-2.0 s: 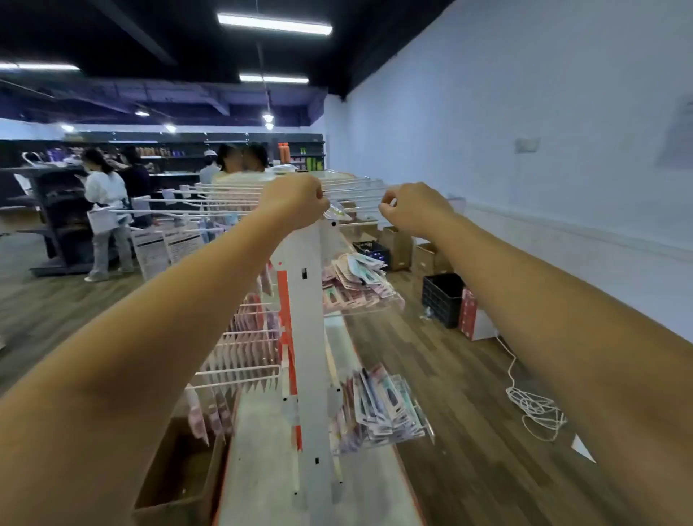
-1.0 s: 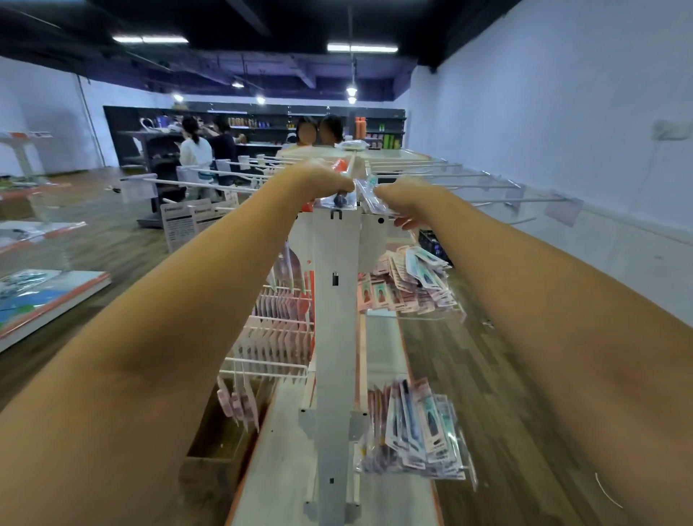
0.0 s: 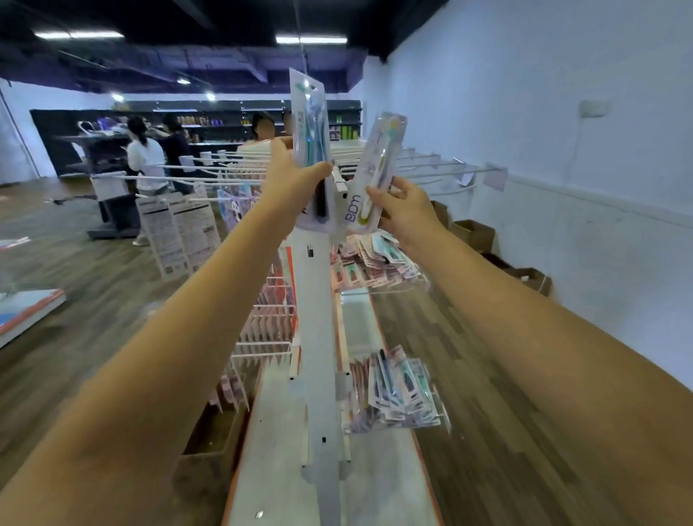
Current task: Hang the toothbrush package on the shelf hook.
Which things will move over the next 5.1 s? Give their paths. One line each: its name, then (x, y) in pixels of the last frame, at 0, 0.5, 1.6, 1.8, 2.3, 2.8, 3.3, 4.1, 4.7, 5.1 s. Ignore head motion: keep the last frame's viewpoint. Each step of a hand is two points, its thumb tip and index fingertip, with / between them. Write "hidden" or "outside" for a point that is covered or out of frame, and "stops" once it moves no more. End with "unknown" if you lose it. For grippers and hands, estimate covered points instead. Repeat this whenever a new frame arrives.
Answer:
blue Hane toothbrush package: (312, 152) (362, 204) (399, 304) (413, 307) (514, 320) (625, 316) (632, 294) (604, 256) (581, 244) (536, 233)
yellow BOM toothbrush package: (376, 174) (415, 215) (464, 320) (476, 338) (601, 358) outside outside (653, 255) (607, 250) (557, 231)
left hand: (333, 163)/(303, 150) (376, 237)/(358, 200) (411, 307)/(417, 298) (425, 309)/(434, 313) (527, 323)/(535, 331) (645, 317)/(650, 319) (649, 294)/(652, 294) (614, 247)/(618, 250) (587, 232)/(590, 237) (540, 221)/(540, 224)
right hand: (368, 193)/(375, 188) (399, 249)/(406, 222) (464, 331)/(451, 311) (464, 349)/(466, 316) (597, 351)/(568, 342) outside/(685, 332) outside/(676, 306) (645, 254)/(639, 249) (604, 241)/(595, 241) (555, 223)/(545, 226)

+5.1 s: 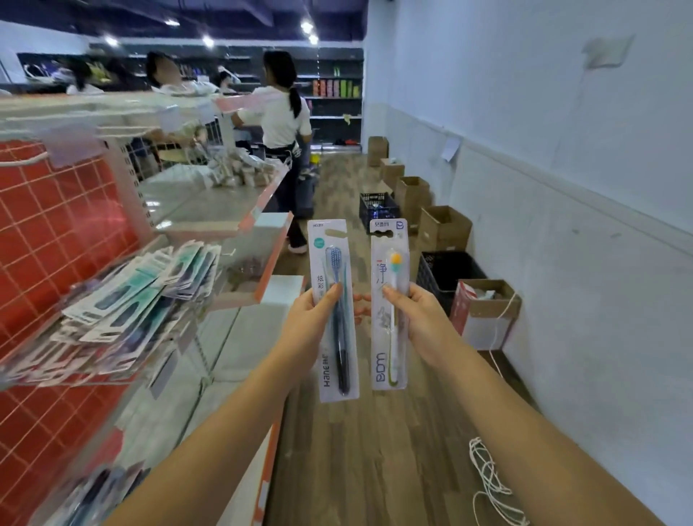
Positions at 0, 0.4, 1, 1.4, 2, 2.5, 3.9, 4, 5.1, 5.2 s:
blue Hane toothbrush package: (334, 310) (286, 276) (266, 237) (263, 218) (231, 198) (215, 184) (220, 171) (217, 172) (198, 164) (199, 161)
yellow BOM toothbrush package: (389, 305) (340, 270) (294, 230) (279, 215) (248, 200) (217, 192) (158, 173) (150, 173) (95, 171) (94, 170)
left hand: (342, 284)/(352, 287) (293, 254)/(300, 255) (267, 225)/(271, 226) (260, 208)/(263, 206) (225, 188)/(229, 189) (208, 173)/(201, 181) (196, 174)/(186, 183) (192, 177)/(184, 185) (173, 177)/(170, 181) (174, 173)/(174, 179)
right hand: (381, 289)/(372, 288) (334, 256)/(326, 252) (287, 218)/(280, 218) (275, 203)/(267, 206) (241, 185)/(239, 186) (212, 172)/(207, 178) (161, 151)/(157, 164) (150, 151)/(155, 161) (107, 154)/(99, 158) (114, 158)/(108, 159)

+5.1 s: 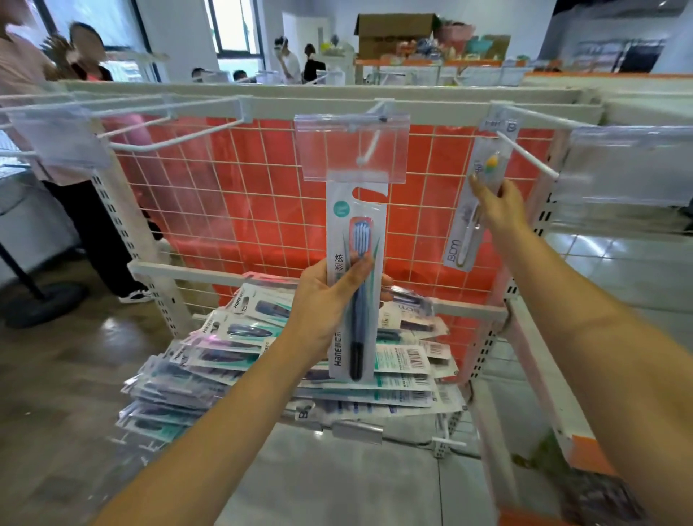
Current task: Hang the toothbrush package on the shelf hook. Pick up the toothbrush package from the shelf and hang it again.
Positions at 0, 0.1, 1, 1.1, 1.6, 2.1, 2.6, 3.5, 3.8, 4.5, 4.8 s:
blue Hane toothbrush package: (355, 277) (355, 272) (353, 250) (360, 241) (367, 209) (372, 194) (362, 188) (369, 194) stops
blue Hane toothbrush package: (279, 311) (279, 311) (279, 311) (279, 311) (279, 311) (279, 311) (279, 311) (279, 311) (279, 311) (279, 311) (297, 319)
purple Hane toothbrush package: (363, 359) (363, 359) (363, 359) (363, 359) (363, 359) (363, 359) (363, 359) (363, 359) (363, 359) (338, 350) (351, 321)
dark toothbrush package: hidden hidden hidden hidden hidden hidden hidden hidden hidden (353, 394) (355, 408)
left hand: (371, 260)/(380, 264) (373, 257)/(383, 264) (373, 221)/(379, 228) (378, 211)/(384, 222) (380, 186)/(390, 200) (387, 177)/(387, 187) (373, 191)/(361, 193) (322, 297)/(321, 290) (301, 336)/(300, 325) (261, 316)/(267, 311) (278, 306)/(280, 293)
right hand: (471, 175)/(481, 176) (476, 184)/(490, 183) (466, 247)/(471, 241) (458, 250)/(460, 243) (437, 252)/(434, 252) (435, 258)/(429, 261) (426, 250)/(423, 253) (359, 299)/(359, 289) (354, 362)/(353, 337) (364, 374)/(349, 337) (373, 345)/(367, 310)

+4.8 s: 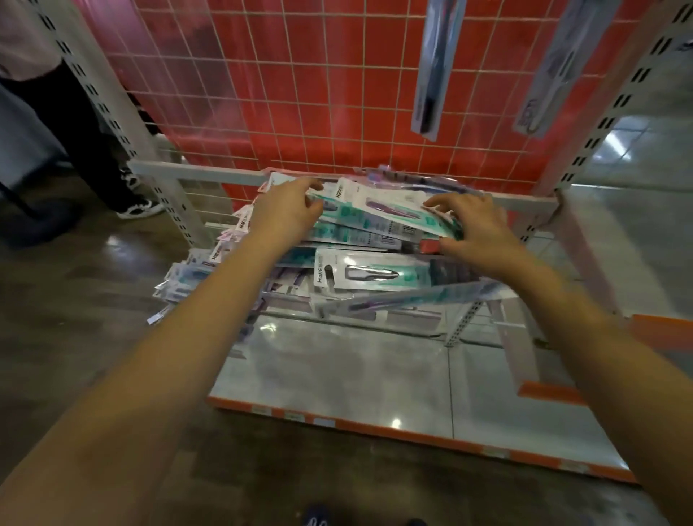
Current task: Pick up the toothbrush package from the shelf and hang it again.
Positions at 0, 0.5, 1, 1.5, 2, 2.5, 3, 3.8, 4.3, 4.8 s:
blue Hane toothbrush package: (341, 212) (347, 210) (328, 217) (346, 215) (365, 214) (374, 203) (441, 143) (452, 88) (444, 53) (439, 44)
purple Hane toothbrush package: (403, 212) (403, 190) (421, 172) (433, 192) (444, 216) (448, 223) (496, 218) (509, 210) (505, 193) (509, 193)
dark toothbrush package: (412, 298) (412, 401) (412, 496) (412, 496) (412, 496) (412, 496) hidden hidden hidden hidden
left hand: (321, 197)/(319, 183) (339, 178)/(327, 186) (327, 161)/(313, 176) (347, 184)/(320, 159) (370, 181)/(365, 169) (385, 172)/(381, 154) (462, 129)/(461, 109) (476, 57)/(470, 71) (473, 13)/(451, 53) (462, 16)/(440, 44)
right hand: (432, 235)/(423, 197) (429, 220)/(436, 181) (436, 211)/(448, 172) (430, 216)/(428, 198) (440, 230)/(428, 211) (439, 220)/(431, 213) (480, 210)/(471, 208) (496, 202)/(489, 201) (494, 184)/(484, 188) (497, 183)/(488, 185)

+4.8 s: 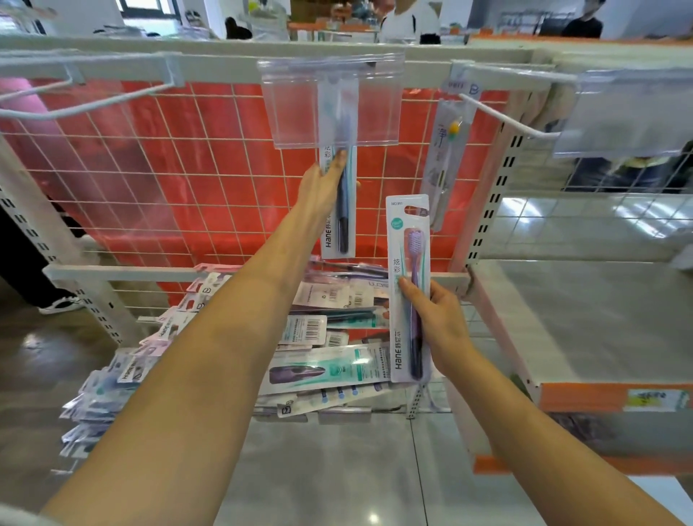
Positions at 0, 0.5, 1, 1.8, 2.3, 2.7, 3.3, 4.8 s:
purple Hane toothbrush package: (409, 289) (417, 288) (413, 295) (298, 289) (204, 269) (82, 269) (122, 223) (187, 151)
left hand: (350, 151)/(341, 166) (345, 151)/(350, 169) (336, 185)/(323, 190) (246, 253)/(245, 253) (189, 276)/(195, 278) (160, 291)/(155, 296) (155, 292)/(155, 297) (179, 269)/(185, 267)
right hand: (400, 279)/(393, 281) (408, 277)/(402, 275) (402, 284)/(397, 283) (284, 277)/(281, 276) (186, 267)/(182, 268) (67, 274)/(72, 284) (91, 211)/(117, 237) (222, 187)/(242, 183)

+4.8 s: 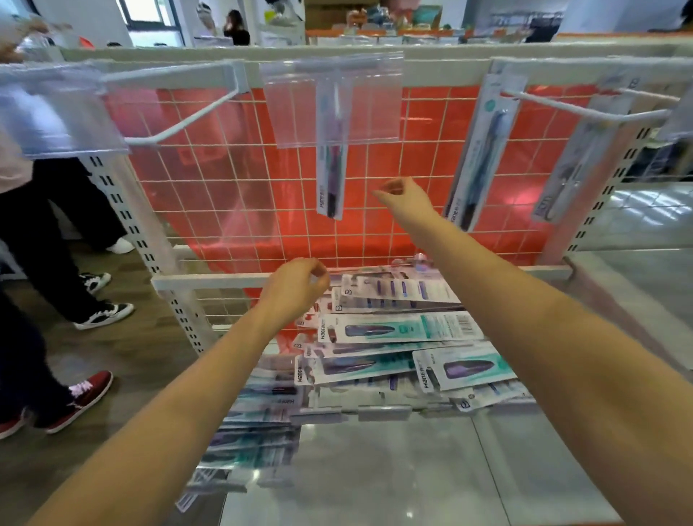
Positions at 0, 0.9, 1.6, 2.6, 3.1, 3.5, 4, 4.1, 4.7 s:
blue Hane toothbrush package: (398, 326) (398, 326) (398, 326) (408, 325) (409, 280) (422, 268) (440, 266) (440, 262) (421, 266)
pink BOM toothbrush package: (398, 290) (398, 290) (370, 292) (397, 253) (446, 204) (491, 242) (496, 257) (495, 254) (488, 261)
left hand: (329, 271)/(327, 270) (397, 282)/(390, 283) (334, 312)/(340, 305) (346, 317)/(358, 304) (371, 266)/(373, 270) (392, 237)/(397, 232) (439, 249)/(443, 249) (439, 246)/(447, 248) (414, 224)/(425, 218)
right hand: (373, 189)/(383, 185) (428, 303)/(420, 276) (420, 305)/(411, 277) (431, 267)/(441, 262) (467, 226)/(471, 236) (499, 245)/(482, 279) (503, 258)/(488, 290) (505, 255)/(488, 287) (504, 257)/(478, 275)

